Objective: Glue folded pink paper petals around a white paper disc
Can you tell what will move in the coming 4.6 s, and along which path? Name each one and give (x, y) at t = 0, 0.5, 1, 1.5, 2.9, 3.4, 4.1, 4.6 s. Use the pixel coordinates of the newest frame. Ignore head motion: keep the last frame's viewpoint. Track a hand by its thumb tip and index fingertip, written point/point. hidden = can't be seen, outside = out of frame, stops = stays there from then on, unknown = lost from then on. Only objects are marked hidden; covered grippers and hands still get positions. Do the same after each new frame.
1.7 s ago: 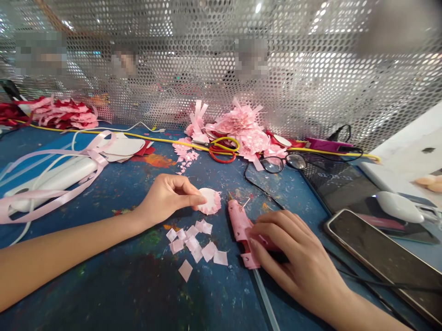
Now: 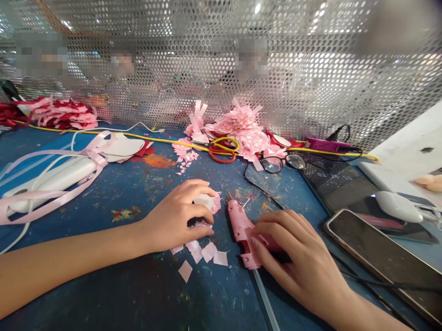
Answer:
pink hot glue gun: (245, 235) (248, 234) (280, 238) (268, 273) (249, 229) stops
small pink paper square: (204, 225) (205, 225) (212, 216) (210, 213) (238, 269) (237, 275) (237, 276) (240, 277)
left hand: (211, 225)/(210, 226) (213, 219)/(210, 220) (216, 217)/(216, 206) (208, 210)/(201, 190) (242, 264)/(224, 223) (246, 278)/(224, 228) (241, 276)/(228, 236) (229, 270)/(243, 277)
right hand: (258, 239)/(252, 236) (274, 250)/(250, 226) (272, 242)/(265, 223) (274, 263)/(259, 263) (257, 283)/(246, 291) (259, 288)/(240, 286) (256, 276)/(257, 298) (253, 273)/(275, 284)

